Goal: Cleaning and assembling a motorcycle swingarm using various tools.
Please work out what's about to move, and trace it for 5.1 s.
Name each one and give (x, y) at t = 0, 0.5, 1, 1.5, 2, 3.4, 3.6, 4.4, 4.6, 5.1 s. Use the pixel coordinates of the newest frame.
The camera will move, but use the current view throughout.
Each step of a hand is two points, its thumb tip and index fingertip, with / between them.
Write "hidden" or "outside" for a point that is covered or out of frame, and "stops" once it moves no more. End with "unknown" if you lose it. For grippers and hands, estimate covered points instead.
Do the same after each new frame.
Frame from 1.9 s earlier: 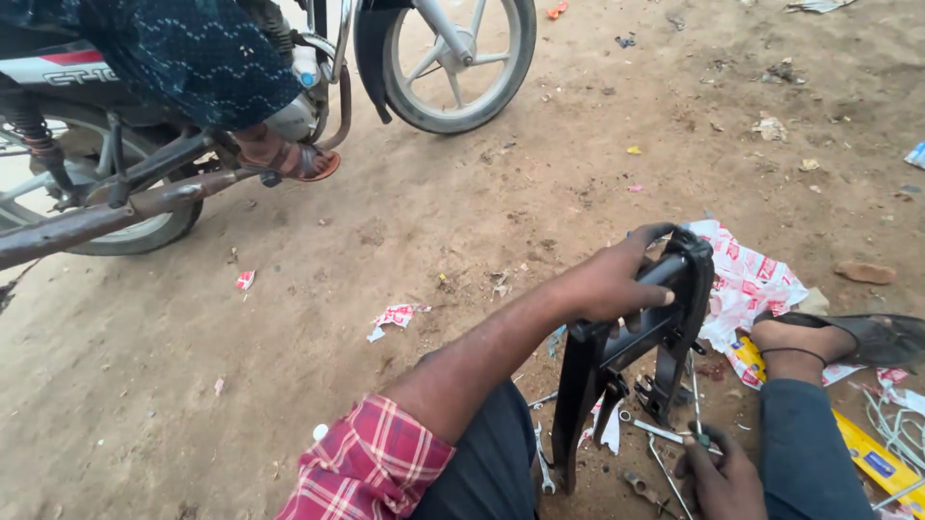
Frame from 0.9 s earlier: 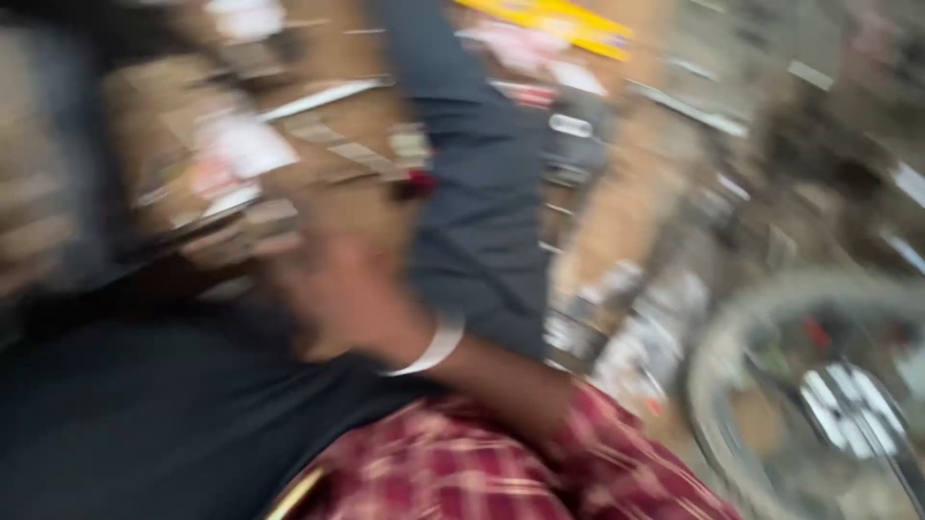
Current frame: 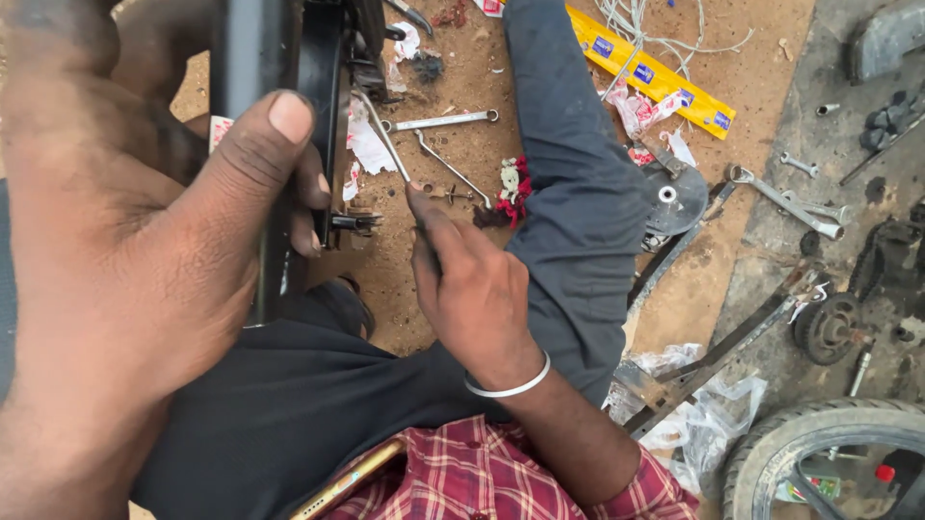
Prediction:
black motorcycle swingarm: (296, 116) (290, 116) (330, 125) (331, 113) (371, 67) (407, 118) (423, 111) (458, 103) (438, 105) (415, 70)
green-handled screwdriver: (409, 185) (403, 170) (399, 148) (401, 136) (440, 141) (314, 70) (375, 180) (335, 175) (321, 169) (316, 104)
left hand: (295, 115)/(250, 12) (255, 91)/(283, 170) (308, 95)/outside (294, 22)/(289, 3) (351, 124)/(377, 132) (319, 74)/(309, 57) (381, 218)/(381, 206) (332, 194)/(333, 173) (323, 196)/(325, 171) (328, 152)/(337, 145)
right hand: (419, 242)/(415, 187) (416, 231)/(408, 171) (422, 202)/(413, 178) (427, 192)/(416, 146) (434, 151)/(436, 124) (480, 1)/outside outside outside outside outside

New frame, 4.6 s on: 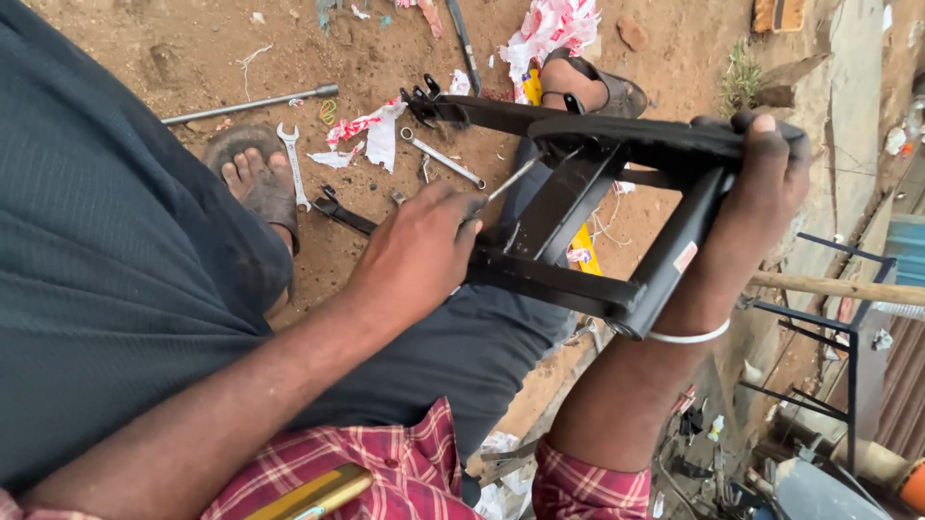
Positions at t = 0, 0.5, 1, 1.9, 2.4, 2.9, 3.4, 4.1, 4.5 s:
black motorcycle swingarm: (567, 205) (582, 178) (565, 188) (568, 250) (548, 313) (526, 304) (515, 293) (523, 308) (522, 310)
green-handled screwdriver: (484, 202) (497, 170) (491, 171) (499, 237) (546, 335) (581, 351) (597, 353) (612, 375) (546, 261)
left hand: (475, 225)/(479, 203) (518, 203)/(514, 196) (503, 186)/(502, 185) (527, 257)/(517, 245) (536, 352)/(531, 332) (542, 342)/(525, 305) (533, 320)/(530, 300) (513, 329)/(496, 327) (464, 250)/(458, 232)
right hand: (772, 123)/(757, 117) (770, 101)/(758, 97) (781, 90)/(757, 87) (579, 193)/(616, 79) (566, 310)/(585, 262) (544, 298)/(577, 267) (544, 281)/(584, 275) (549, 278)/(587, 263) (554, 278)/(588, 260)

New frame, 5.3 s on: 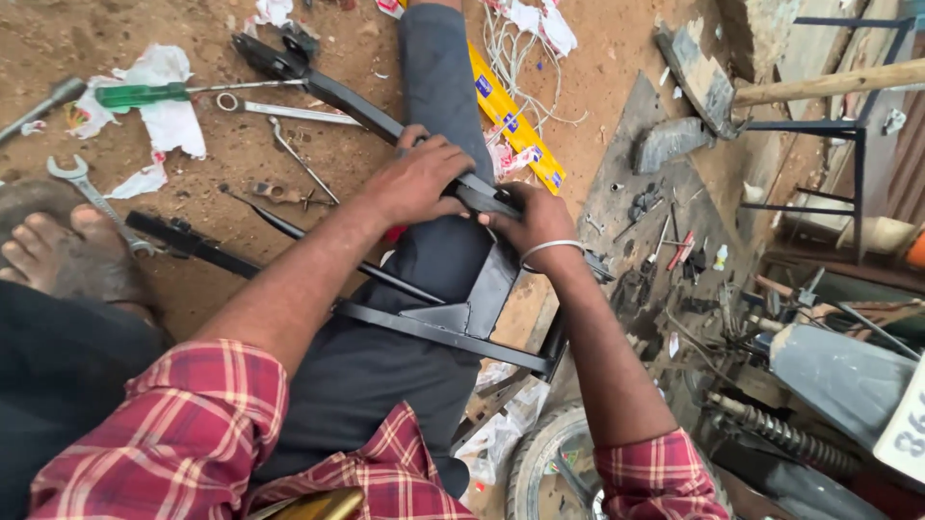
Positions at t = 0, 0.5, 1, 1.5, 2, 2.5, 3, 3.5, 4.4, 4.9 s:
black motorcycle swingarm: (448, 260) (452, 258) (454, 271) (456, 270) (423, 258) (362, 207) (350, 209) (335, 193) (331, 187) (319, 191)
left hand: (460, 217)/(469, 169) (472, 214)/(472, 177) (480, 232)/(465, 194) (473, 227)/(455, 203) (442, 260)/(452, 196) (375, 278)/(428, 221) (385, 287)/(415, 226) (386, 281)/(411, 220) (405, 305)/(414, 215) (388, 319)/(412, 228)
right hand: (479, 222)/(504, 189) (486, 214)/(495, 199) (495, 230)/(501, 215) (482, 236)/(497, 220) (470, 268)/(498, 210) (448, 318)/(467, 250) (436, 328)/(468, 303) (447, 304)/(452, 299) (409, 332)/(393, 320) (426, 341)/(391, 329)

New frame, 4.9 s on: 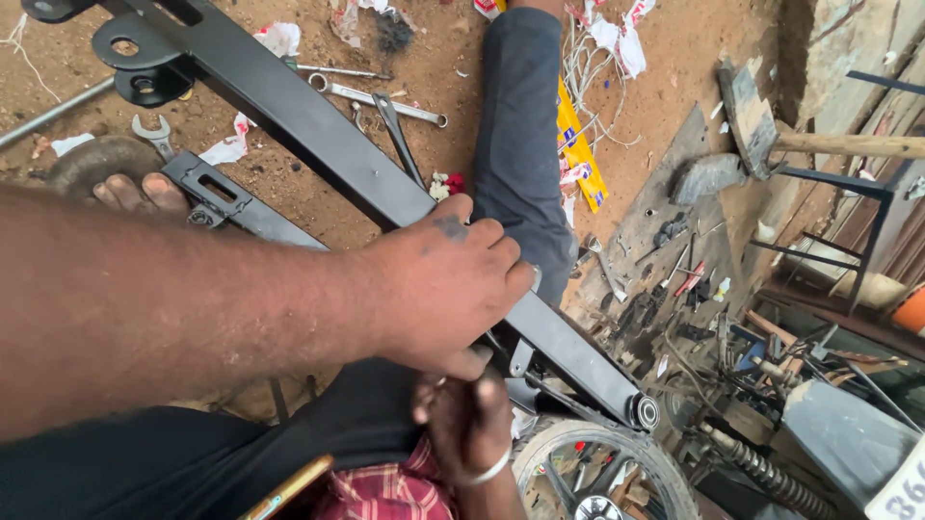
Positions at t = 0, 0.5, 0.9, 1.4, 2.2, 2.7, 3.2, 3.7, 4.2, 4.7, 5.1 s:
black motorcycle swingarm: (412, 224) (419, 214) (403, 207) (400, 211) (383, 209) (390, 203) (391, 207) (396, 218) (409, 201) (404, 192) (399, 214)
left hand: (465, 367)/(502, 277) (462, 313)/(523, 273) (454, 347)/(517, 250) (471, 344)/(492, 249) (485, 335)/(504, 256) (482, 333)/(504, 256) (474, 331)/(506, 253) (475, 305)/(505, 281) (447, 311)/(501, 231) (451, 232)/(461, 254) (475, 270)/(479, 285)
right hand: (490, 386)/(452, 366) (508, 365)/(534, 359) (512, 342)/(515, 342) (512, 335)/(514, 331) (532, 330)/(581, 296) (522, 327)/(552, 265) (523, 324)/(545, 261) (528, 330)/(550, 267) (510, 313)/(548, 252) (499, 309)/(548, 244) (497, 331)/(537, 215)

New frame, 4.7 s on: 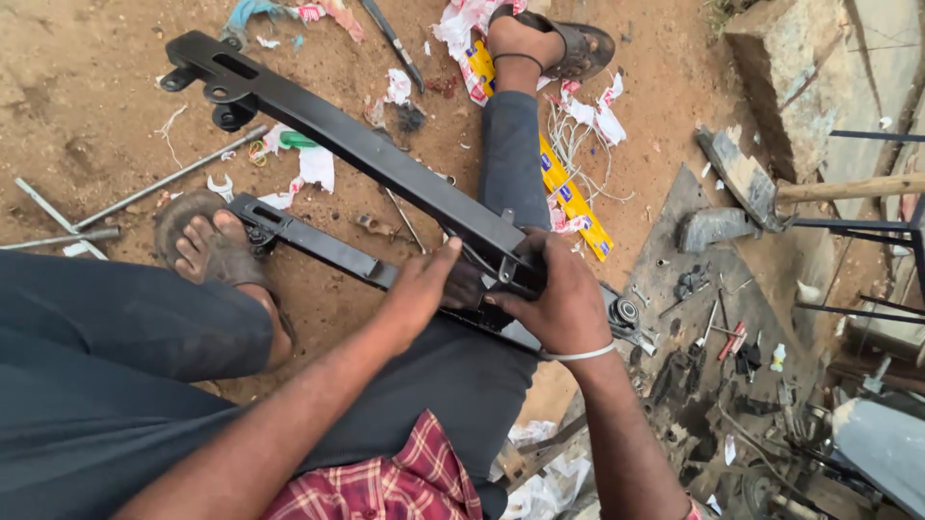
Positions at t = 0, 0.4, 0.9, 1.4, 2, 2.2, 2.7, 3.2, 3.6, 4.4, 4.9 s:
black motorcycle swingarm: (412, 209) (407, 223) (424, 229) (419, 220) (408, 225) (401, 224) (412, 210) (440, 244) (447, 253) (425, 279) (411, 302)
left hand: (452, 242)/(464, 265) (472, 268)/(479, 287) (466, 258)/(471, 287) (474, 260)/(475, 273) (456, 309)/(449, 278) (448, 270)/(481, 227) (486, 263)/(461, 187) (476, 245)/(470, 172) (467, 222)/(464, 139) (411, 263)/(423, 241) (363, 299)/(384, 262)
right hand: (496, 301)/(530, 238) (494, 316)/(518, 215) (504, 293)/(511, 216) (506, 294)/(519, 224) (511, 312)/(513, 250) (511, 304)/(515, 244) (490, 299)/(519, 229) (485, 281)/(511, 215) (496, 252)/(507, 192) (442, 380)/(474, 329) (521, 372)/(527, 320)

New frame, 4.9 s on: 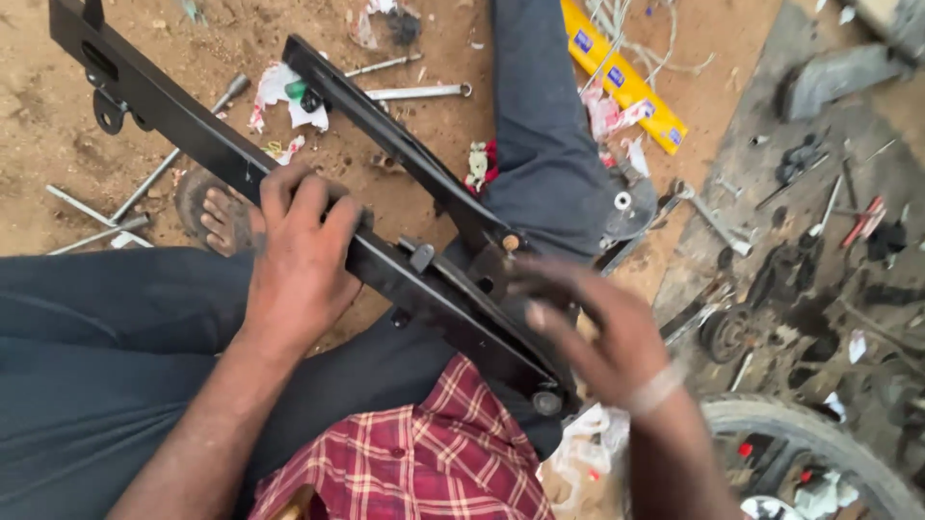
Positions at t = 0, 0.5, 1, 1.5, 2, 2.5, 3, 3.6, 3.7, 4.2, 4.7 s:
black motorcycle swingarm: (397, 253) (418, 245) (398, 229) (424, 239) (466, 249) (481, 260) (467, 251) (507, 260) (495, 264) (476, 254) (486, 242)
left hand: (345, 257)/(354, 214) (358, 258)/(361, 217) (343, 253)/(354, 215) (347, 245)/(358, 213) (322, 236)/(343, 218) (391, 308)/(396, 238) (386, 309)/(386, 248) (447, 318)/(464, 232) (445, 270)/(433, 227) (422, 235)/(370, 246) (433, 201)/(393, 204)
right hand: (520, 318)/(523, 255) (460, 278)/(459, 243) (447, 263)/(440, 242) (531, 252)/(513, 215) (554, 403)/(581, 348) (540, 407)/(611, 337) (557, 390)/(586, 335) (571, 404)/(600, 333) (577, 398)/(600, 330) (578, 401)/(602, 333) (610, 330)/(623, 308)

